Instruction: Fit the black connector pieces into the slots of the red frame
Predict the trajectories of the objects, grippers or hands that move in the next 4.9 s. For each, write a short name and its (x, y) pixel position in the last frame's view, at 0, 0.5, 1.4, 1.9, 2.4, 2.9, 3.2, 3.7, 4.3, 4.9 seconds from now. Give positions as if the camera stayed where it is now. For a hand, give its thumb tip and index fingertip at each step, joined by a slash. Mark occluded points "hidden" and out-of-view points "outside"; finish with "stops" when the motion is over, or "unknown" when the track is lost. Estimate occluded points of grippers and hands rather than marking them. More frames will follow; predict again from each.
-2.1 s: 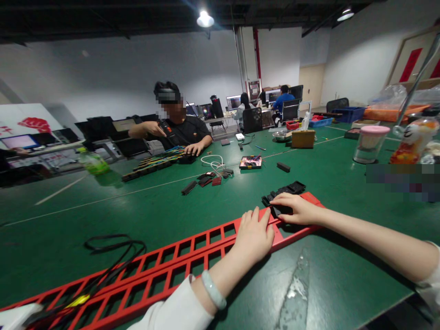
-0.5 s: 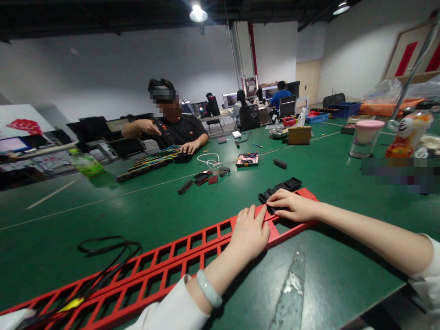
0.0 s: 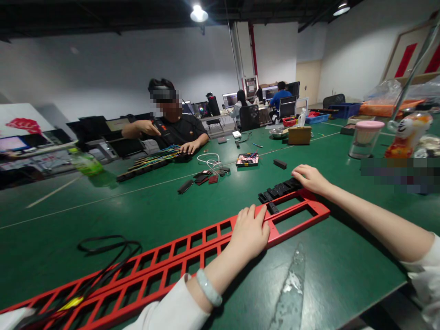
black connector piece: (297, 182) (298, 181) (299, 181) (296, 182) (288, 186) (278, 203) stops
right hand: (293, 175)/(291, 178) (296, 179)/(298, 184) (302, 184)/(290, 174) (298, 186)/(287, 178) (288, 194)/(277, 178) (284, 210)/(270, 194) (284, 211)/(270, 196) stops

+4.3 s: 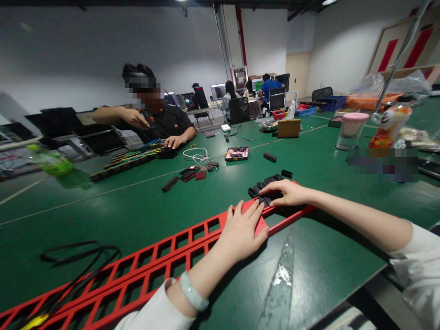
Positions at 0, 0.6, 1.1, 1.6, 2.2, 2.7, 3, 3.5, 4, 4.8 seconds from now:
black connector piece: (287, 173) (287, 173) (287, 173) (287, 173) (286, 174) (286, 175) (287, 176) (288, 174) (273, 187) (271, 196)
right hand: (272, 207)/(259, 194) (271, 206)/(259, 195) (271, 208)/(262, 201) (271, 202)/(262, 200) (285, 177)/(281, 171) (285, 176)/(280, 172) (286, 176)/(284, 177) (288, 172)/(284, 174) (274, 187)/(266, 182) (274, 204)/(264, 190)

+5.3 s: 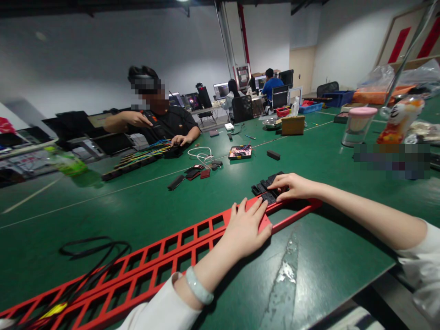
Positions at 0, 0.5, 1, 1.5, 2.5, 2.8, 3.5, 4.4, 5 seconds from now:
black connector piece: (283, 176) (283, 176) (283, 176) (283, 176) (283, 176) (283, 176) (285, 176) (281, 191) (280, 192)
right hand: (278, 202)/(267, 190) (277, 203)/(267, 191) (277, 203)/(267, 191) (276, 194)/(267, 192) (287, 174)/(279, 171) (290, 178)/(276, 173) (284, 177)/(280, 173) (286, 198)/(273, 187) (286, 199)/(273, 189)

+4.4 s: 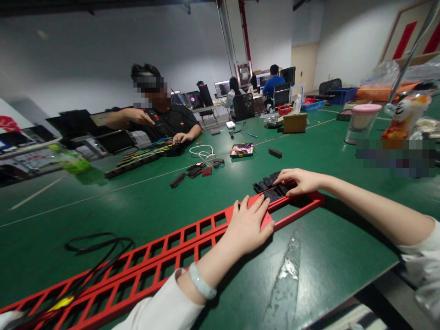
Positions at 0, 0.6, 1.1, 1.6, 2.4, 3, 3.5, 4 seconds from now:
right hand: (288, 196)/(275, 185) (288, 197)/(275, 186) (288, 197)/(275, 187) (288, 197)/(275, 187) (287, 197)/(274, 188) (271, 186)/(265, 177) (268, 191)/(259, 182) (275, 182)/(266, 170)

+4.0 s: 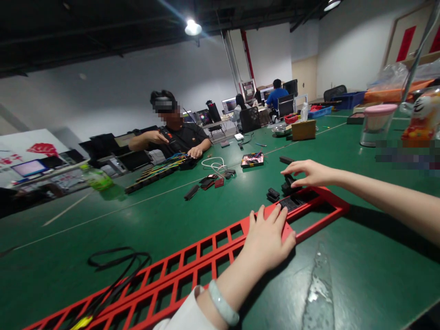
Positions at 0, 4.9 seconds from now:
left hand: (297, 234)/(289, 209) (286, 239)/(279, 204)
right hand: (293, 187)/(281, 175) (310, 201)/(296, 185)

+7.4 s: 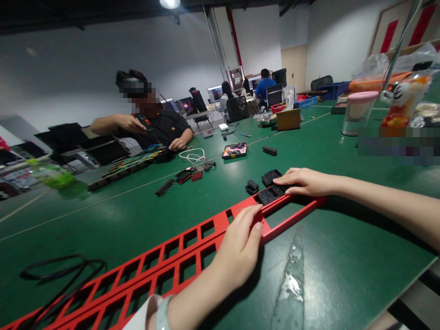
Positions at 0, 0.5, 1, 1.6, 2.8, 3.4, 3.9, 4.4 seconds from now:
black connector piece: (273, 176) (273, 176) (273, 176) (272, 178) (267, 205) (268, 218) stops
left hand: (262, 225)/(268, 210) (270, 242)/(269, 213) (272, 245)/(268, 216) (273, 245)/(269, 214) (273, 240)/(268, 210) stops
right hand: (287, 195)/(272, 184) (286, 200)/(272, 187) (282, 176)/(272, 165) (275, 182)/(266, 174) (278, 217)/(259, 190) (280, 231)/(258, 204) (279, 230)/(259, 208) (279, 229)/(258, 210)

